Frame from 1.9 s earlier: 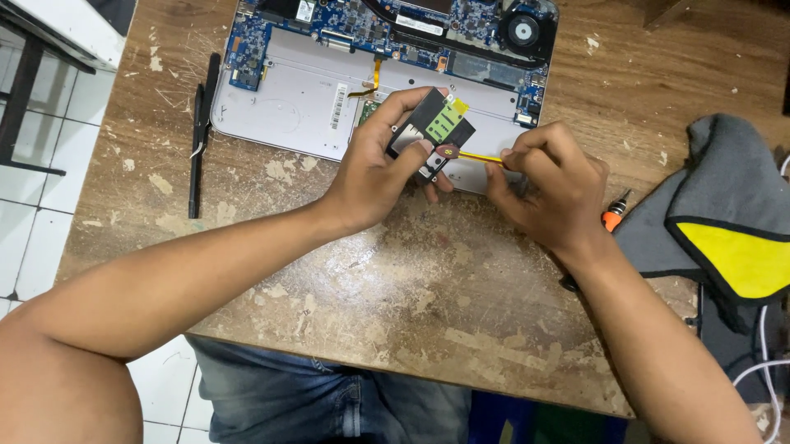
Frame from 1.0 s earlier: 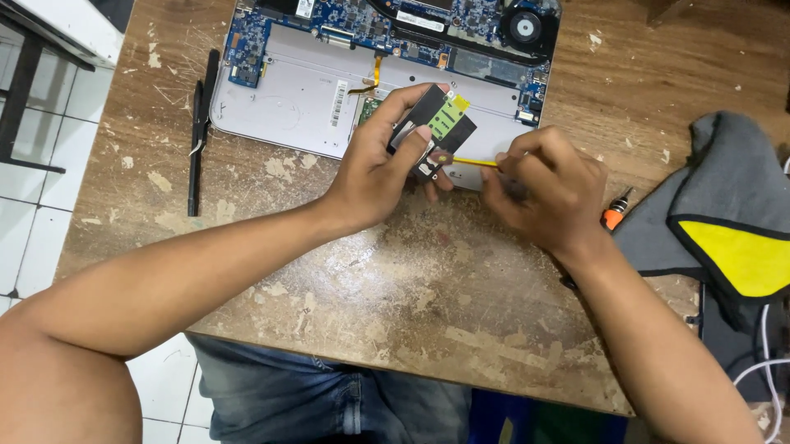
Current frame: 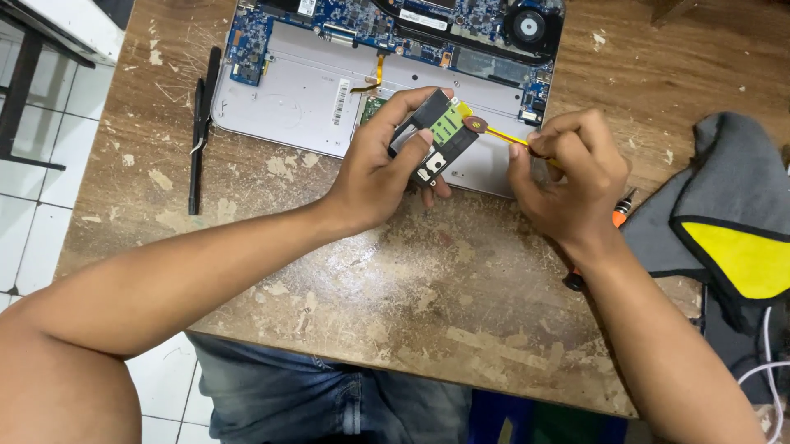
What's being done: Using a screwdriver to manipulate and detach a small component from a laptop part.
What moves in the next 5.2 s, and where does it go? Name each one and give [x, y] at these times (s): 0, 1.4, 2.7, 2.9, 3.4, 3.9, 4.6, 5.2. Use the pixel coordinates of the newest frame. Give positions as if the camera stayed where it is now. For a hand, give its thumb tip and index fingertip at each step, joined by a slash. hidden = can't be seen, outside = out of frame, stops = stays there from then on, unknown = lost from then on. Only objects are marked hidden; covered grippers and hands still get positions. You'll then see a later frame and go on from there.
black electronic module with green label: [436, 136] [436, 134] [443, 146] [448, 155] [445, 151] [441, 149] [436, 143] [441, 155]
left hand: [432, 134]/[446, 95] [432, 133]/[446, 94] [433, 148]/[459, 108] [437, 154]/[464, 113] [453, 164]/[462, 114] [450, 155]/[459, 112] [444, 143]/[454, 106] [458, 158]/[465, 126]

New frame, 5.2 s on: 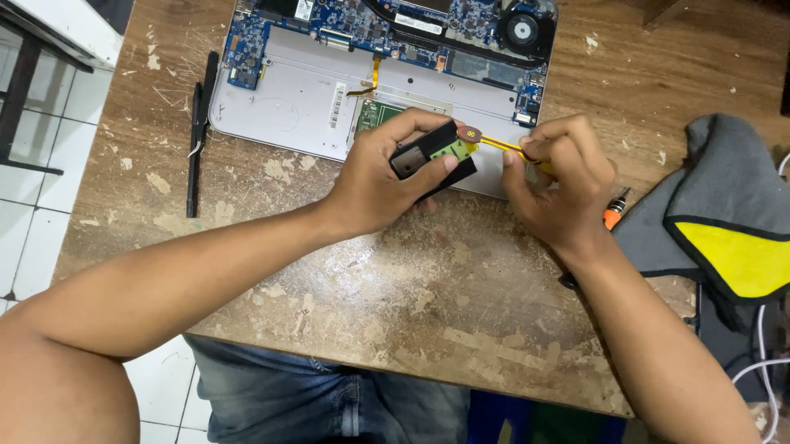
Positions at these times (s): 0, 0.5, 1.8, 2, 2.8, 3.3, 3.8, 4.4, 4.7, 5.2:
black electronic module with green label: [436, 157] [434, 158] [428, 149] [427, 149] [435, 161] [434, 159] [428, 145] [427, 143] [427, 146] [441, 175]
yellow toothbrush: [515, 149] [504, 154] [499, 156] [499, 155] [495, 161] [493, 160] [493, 159] [494, 161] [487, 169] [503, 150]
left hand: [452, 160]/[460, 129] [453, 159]/[461, 131] [445, 150]/[445, 130] [441, 146]/[442, 125] [456, 160]/[462, 143] [452, 156]/[461, 144] [440, 138]/[449, 125] [437, 132]/[448, 114] [438, 135]/[449, 111] [460, 170]/[470, 141]
right hand: [514, 145]/[527, 152] [507, 154]/[495, 148] [511, 161]/[489, 159] [509, 161]/[488, 161] [500, 168]/[487, 174] [501, 167]/[484, 176] [500, 167]/[485, 175] [497, 171]/[488, 178] [487, 176]/[489, 175] [505, 159]/[496, 163]

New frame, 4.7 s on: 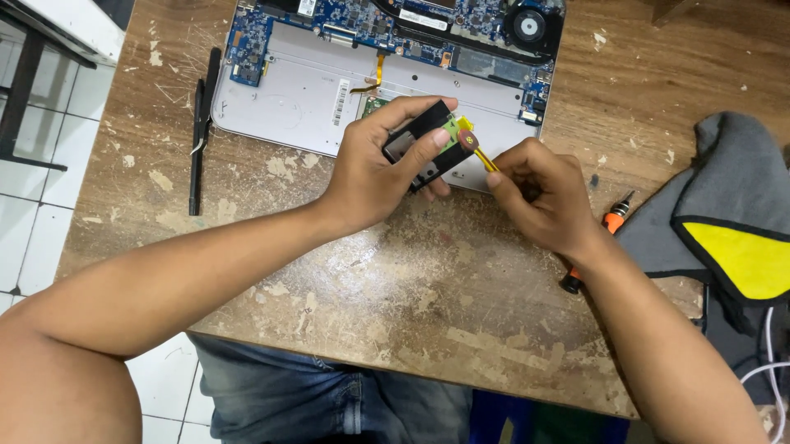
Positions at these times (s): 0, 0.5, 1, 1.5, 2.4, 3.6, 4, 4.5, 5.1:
black electronic module with green label: [431, 144] [445, 173] [436, 161] [431, 142] [442, 161] [443, 156] [443, 156] [443, 156] [438, 149]
yellow toothbrush: [491, 168] [508, 149] [501, 164] [500, 164] [488, 172] [484, 179] stops
left hand: [442, 133]/[454, 108] [464, 169]/[474, 139] [446, 146]/[456, 132] [426, 124]/[435, 109] [445, 143]/[460, 131] [448, 150]/[459, 126] [453, 152]/[460, 125] [452, 153]/[459, 126] [436, 144]/[450, 115]
right hand: [491, 174]/[493, 174] [510, 157]/[501, 161] [506, 165]/[488, 188] [504, 171]/[487, 194] [489, 180]/[488, 189] [479, 190]/[488, 195] [480, 190]/[489, 195] [477, 191]/[489, 197] [478, 192]/[493, 203]

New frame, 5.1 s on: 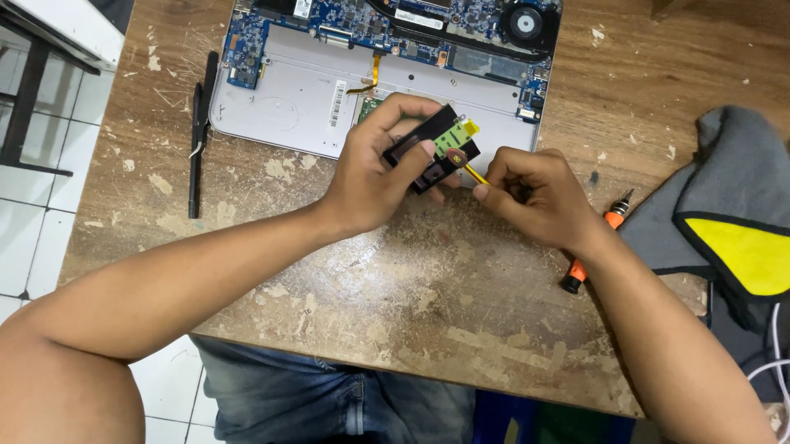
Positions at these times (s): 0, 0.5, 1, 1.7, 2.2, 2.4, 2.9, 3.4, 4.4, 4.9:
black electronic module with green label: [434, 148] [438, 145] [443, 142] [445, 134] [440, 129] stops
yellow toothbrush: [481, 180] [480, 178] [478, 167] [476, 167] [484, 158] [482, 161] [489, 152] [480, 160] [478, 163] [472, 169]
left hand: [432, 143]/[446, 114] [426, 145]/[443, 105] [430, 143]/[450, 103] [417, 136]/[445, 95] [411, 124]/[441, 89] [409, 123]/[439, 90] [408, 122]/[438, 90] [404, 122]/[433, 88] [398, 117]/[426, 86] [405, 119]/[434, 86]
right hand: [477, 191]/[492, 202] [477, 190]/[489, 202] [476, 176]/[484, 187] [475, 176]/[482, 189] [482, 169]/[486, 185] [481, 170]/[483, 185] [484, 163]/[492, 182] [482, 168]/[480, 182] [476, 169]/[477, 182] [470, 174]/[470, 184]

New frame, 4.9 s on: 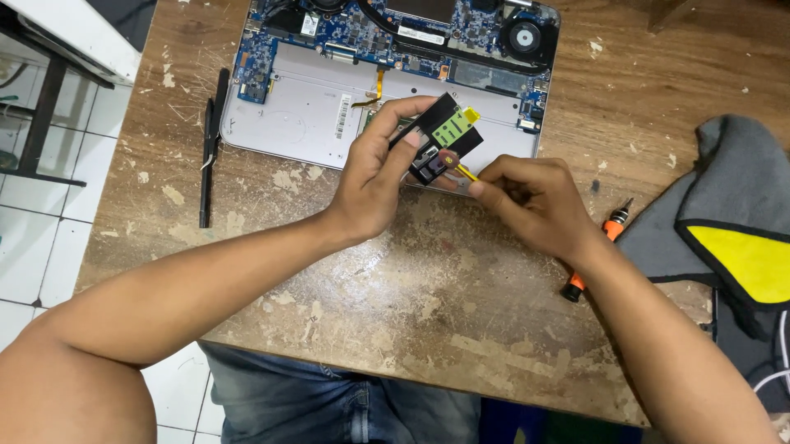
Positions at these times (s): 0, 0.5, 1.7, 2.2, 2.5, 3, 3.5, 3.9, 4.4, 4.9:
black electronic module with green label: [437, 139] [437, 138] [430, 137] [433, 139] [435, 142] [447, 146] [440, 142] [449, 148] [460, 156] [459, 158]
yellow toothbrush: [474, 179] [471, 180] [491, 161] [496, 157] [493, 160] [472, 186] [477, 179] [472, 184] stops
left hand: [408, 131]/[436, 99] [402, 131]/[427, 101] [405, 131]/[434, 99] [406, 131]/[437, 102] [407, 133]/[440, 108] [415, 140]/[449, 109] [406, 131]/[440, 101] [426, 144]/[459, 111] [439, 171]/[467, 125] [435, 155]/[474, 115]
right hand: [472, 183]/[472, 193] [468, 186]/[470, 196] [488, 168]/[493, 190] [489, 165]/[497, 191] [487, 167]/[495, 193] [472, 192]/[479, 207] [474, 185]/[481, 200] [470, 189]/[476, 202] [464, 186]/[468, 196] [465, 189]/[466, 200]

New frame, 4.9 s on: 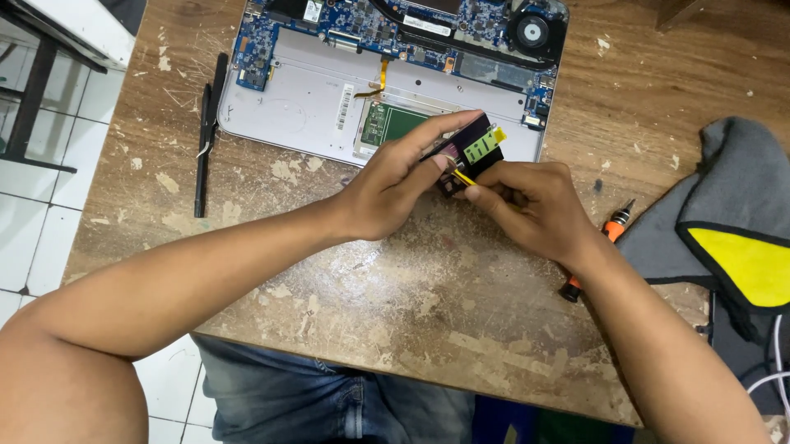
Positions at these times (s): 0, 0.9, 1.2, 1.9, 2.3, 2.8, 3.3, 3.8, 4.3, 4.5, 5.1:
left hand: [440, 149]/[481, 108] [438, 143]/[472, 99] [437, 145]/[471, 100] [435, 151]/[470, 100] [437, 149]/[472, 102] [439, 147]/[472, 105] [442, 151]/[474, 113] [444, 150]/[474, 111] [437, 149]/[471, 98] [430, 160]/[472, 97] [430, 171]/[473, 94]
right hand: [468, 185]/[469, 196] [472, 178]/[481, 188] [472, 176]/[480, 186] [477, 178]/[485, 186] [476, 175]/[484, 188] [478, 177]/[486, 190] [476, 178]/[485, 190] [476, 179]/[485, 191] [470, 183]/[474, 197] [468, 186]/[468, 195] [472, 184]/[468, 192]

